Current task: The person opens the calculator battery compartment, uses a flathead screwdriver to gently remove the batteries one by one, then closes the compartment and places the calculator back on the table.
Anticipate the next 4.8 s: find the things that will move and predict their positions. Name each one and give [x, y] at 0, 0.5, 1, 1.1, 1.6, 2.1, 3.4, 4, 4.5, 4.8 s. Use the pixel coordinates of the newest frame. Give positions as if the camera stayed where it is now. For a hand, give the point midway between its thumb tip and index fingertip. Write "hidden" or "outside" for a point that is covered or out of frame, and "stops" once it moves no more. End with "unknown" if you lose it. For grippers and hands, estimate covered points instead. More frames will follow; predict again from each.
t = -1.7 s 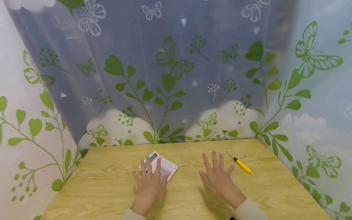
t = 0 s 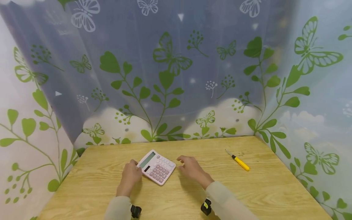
pink calculator: [157, 167] [156, 167] [157, 167] [157, 166] [157, 167] [158, 165] [155, 161] stops
left hand: [141, 163] [142, 163] [142, 162] [143, 162] [144, 160] [146, 157] [145, 153] [146, 153] [147, 152] [149, 150]
right hand: [179, 161] [176, 161] [175, 160] [174, 161] [174, 163] [173, 165] [162, 168] [163, 167] stops

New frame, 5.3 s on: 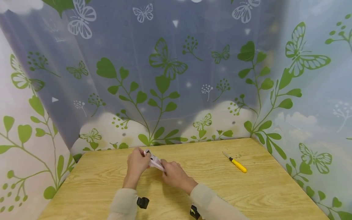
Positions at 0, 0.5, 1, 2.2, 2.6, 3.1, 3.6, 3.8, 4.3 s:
pink calculator: [155, 161] [155, 160] [157, 158] [159, 157] [161, 156] [162, 156] [162, 157] [162, 158] [163, 160]
right hand: [163, 164] [165, 162] [168, 161] [170, 159] [171, 158] [171, 157] [171, 158] [171, 158] [173, 161]

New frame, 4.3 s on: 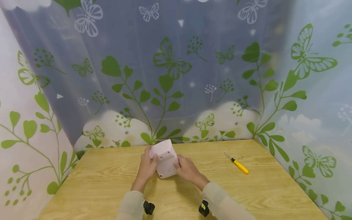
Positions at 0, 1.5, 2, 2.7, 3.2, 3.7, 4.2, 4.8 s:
pink calculator: [165, 159] [168, 168] [170, 170] [170, 171] [169, 171] [171, 171] [172, 172] [173, 175]
left hand: [155, 148] [158, 154] [159, 155] [161, 156] [160, 158] [160, 158] [159, 158] [162, 164]
right hand: [175, 160] [179, 165] [179, 163] [179, 165] [179, 165] [180, 164] stops

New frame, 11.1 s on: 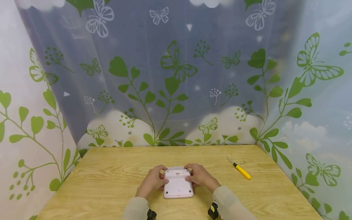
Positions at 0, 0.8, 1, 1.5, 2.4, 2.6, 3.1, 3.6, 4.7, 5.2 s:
right hand: [184, 170] [184, 170] [184, 170] [184, 170] [184, 170] [184, 171] [184, 169] [179, 168] stops

